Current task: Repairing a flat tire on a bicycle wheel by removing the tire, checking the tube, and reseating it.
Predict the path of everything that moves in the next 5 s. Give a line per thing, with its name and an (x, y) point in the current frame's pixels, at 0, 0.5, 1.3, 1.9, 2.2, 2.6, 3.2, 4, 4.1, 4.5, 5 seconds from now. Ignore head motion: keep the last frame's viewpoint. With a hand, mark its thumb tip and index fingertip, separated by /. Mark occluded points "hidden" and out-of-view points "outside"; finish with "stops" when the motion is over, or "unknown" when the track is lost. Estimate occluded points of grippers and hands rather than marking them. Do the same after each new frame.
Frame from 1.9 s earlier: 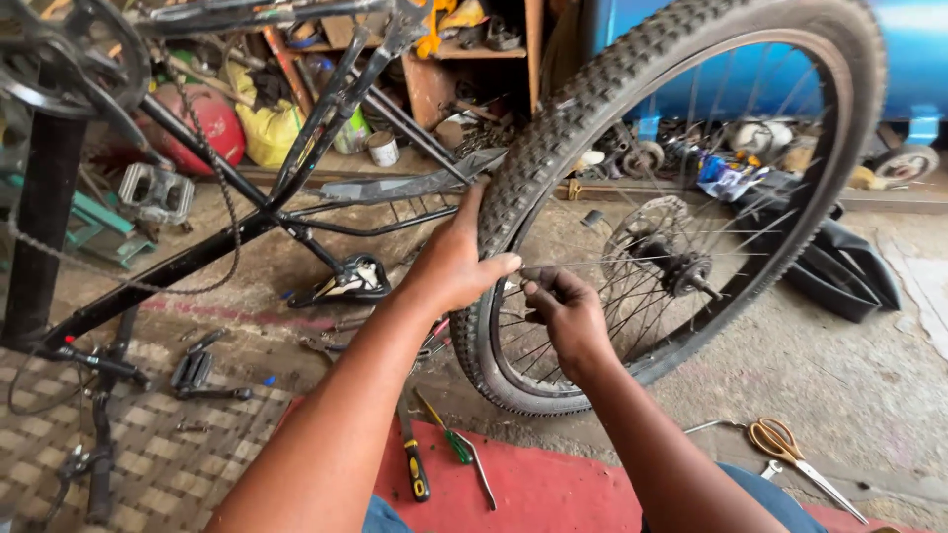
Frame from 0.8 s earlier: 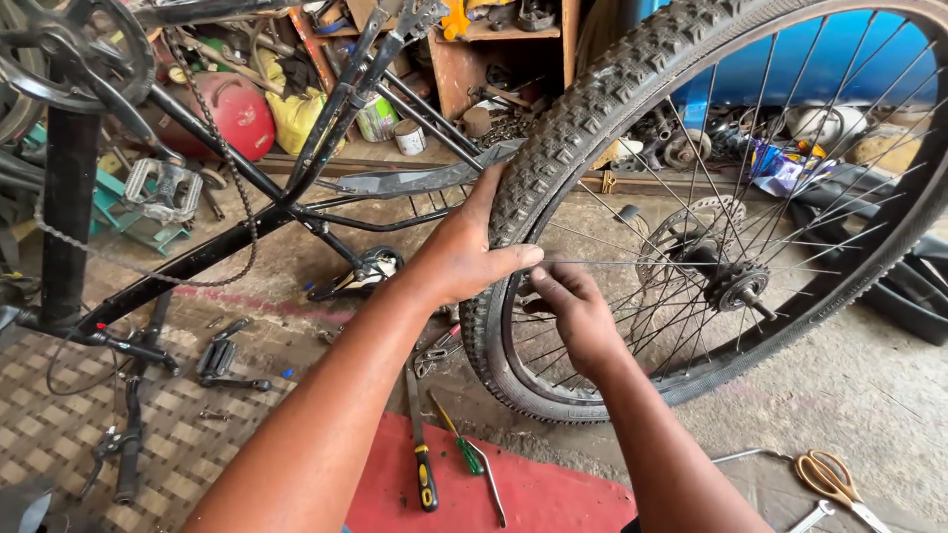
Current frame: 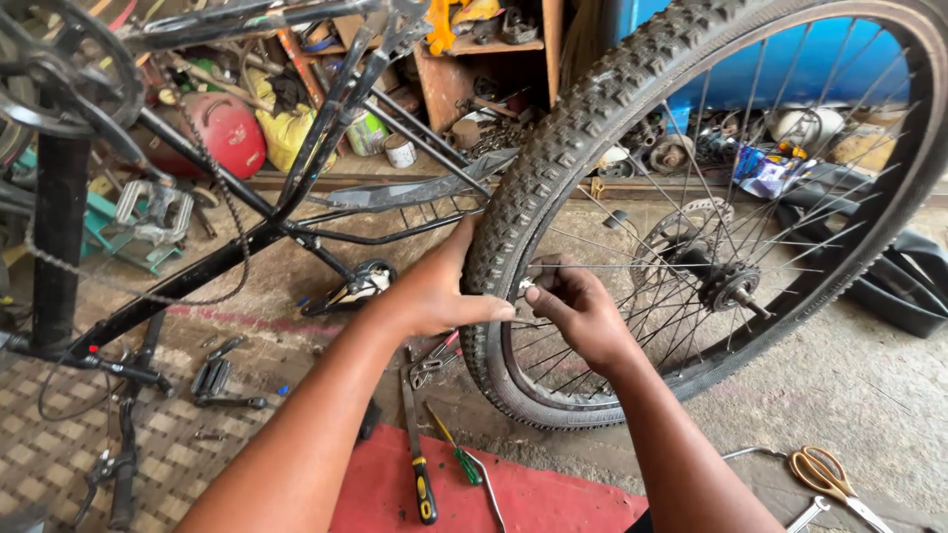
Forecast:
bicycle wheel with knobby black tire: (705, 244) (712, 244) (718, 237) (724, 237) (722, 238) (718, 237) (715, 237) (706, 245) (698, 248) (686, 253) (663, 295)
left hand: (512, 310)/(503, 215) (516, 297)/(506, 219) (536, 276)/(529, 225) (529, 269)/(512, 236) (530, 270)/(515, 235) (533, 272)/(517, 235) (549, 282)/(532, 222) (559, 270)/(521, 211) (555, 274)/(519, 216) (541, 284)/(497, 245) (522, 367)/(545, 320)
right hand: (529, 287)/(530, 287) (536, 272)/(530, 274) (535, 280)/(535, 274) (538, 272)/(534, 268) (541, 269)/(533, 272) (547, 261)/(533, 269) (560, 278)/(596, 246) (566, 277)/(562, 265) (562, 274)/(559, 261) (535, 287)/(531, 288) (770, 272)/(763, 269)

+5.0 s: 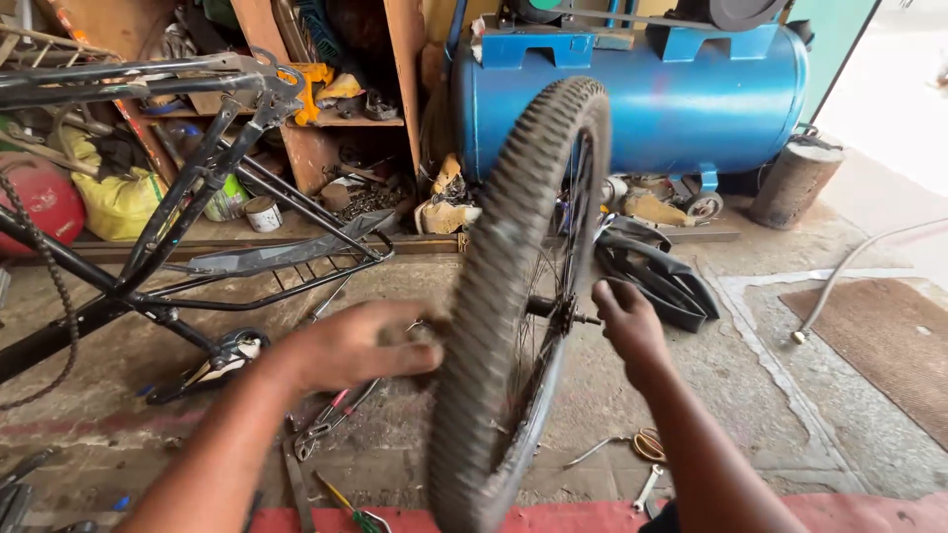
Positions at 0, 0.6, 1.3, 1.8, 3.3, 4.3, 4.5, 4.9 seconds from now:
bicycle wheel with knobby black tire: (530, 303) (600, 312) (594, 304) (586, 289) (574, 292) (528, 291) (484, 281) (507, 306)
left hand: (436, 354)/(447, 328) (511, 304)/(508, 283) (524, 299)/(523, 301) (518, 293)/(515, 286) (499, 303)/(497, 297) (437, 155)/(459, 181) (467, 131)/(453, 139) (510, 214)/(457, 137)
right hand: (597, 286)/(594, 286) (638, 231)/(659, 193) (614, 246)/(662, 204) (611, 200)/(632, 168) (571, 292)/(572, 286) (578, 291)/(574, 276) (574, 247)/(577, 250) (760, 55)/(733, 61)

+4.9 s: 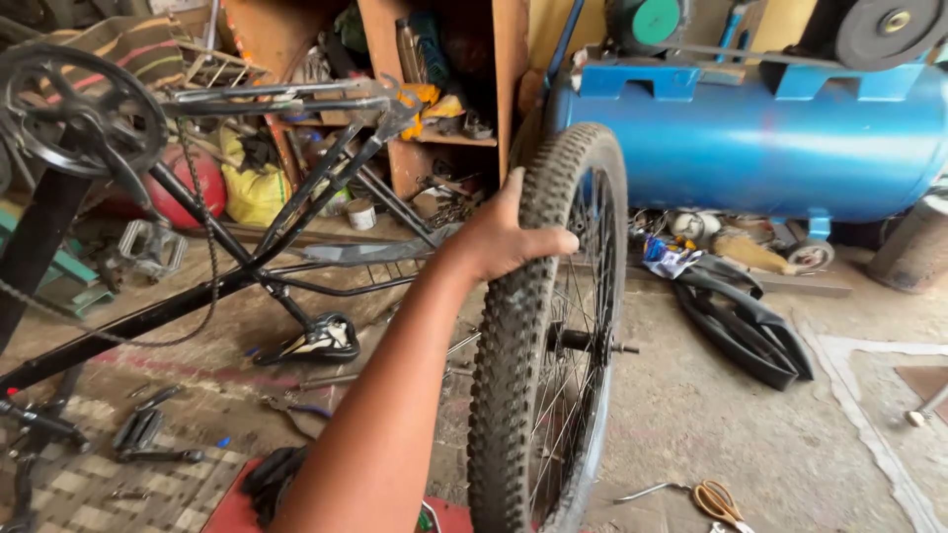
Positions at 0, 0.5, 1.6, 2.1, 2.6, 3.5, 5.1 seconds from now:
bicycle wheel with knobby black tire: (555, 335) (615, 329) (592, 316) (595, 316) (597, 312) (568, 322) (664, 329)
left hand: (567, 244)/(524, 165) (653, 240)/(589, 153) (639, 232)/(584, 155) (639, 231)/(583, 155) (641, 235)/(595, 155) (586, 220)/(573, 163) (579, 352)/(580, 355)
right hand: (867, 95)/(836, 100) outside unknown

